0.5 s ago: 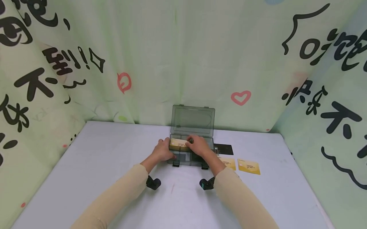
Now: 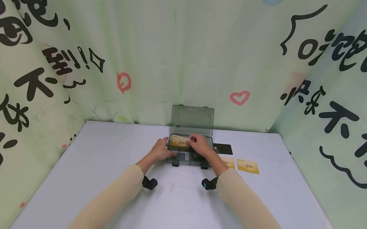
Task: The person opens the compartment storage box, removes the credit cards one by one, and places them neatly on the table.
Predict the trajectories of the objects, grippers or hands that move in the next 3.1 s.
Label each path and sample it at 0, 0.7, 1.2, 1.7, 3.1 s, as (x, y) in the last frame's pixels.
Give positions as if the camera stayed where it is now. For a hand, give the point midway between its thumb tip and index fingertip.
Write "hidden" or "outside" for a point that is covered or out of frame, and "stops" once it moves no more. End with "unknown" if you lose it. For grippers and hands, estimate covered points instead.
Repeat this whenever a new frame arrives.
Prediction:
yellow credit card: (181, 142) (196, 135) (211, 139) (235, 142) (247, 151)
right hand: (192, 141) (207, 134) (223, 137) (246, 139) (257, 149)

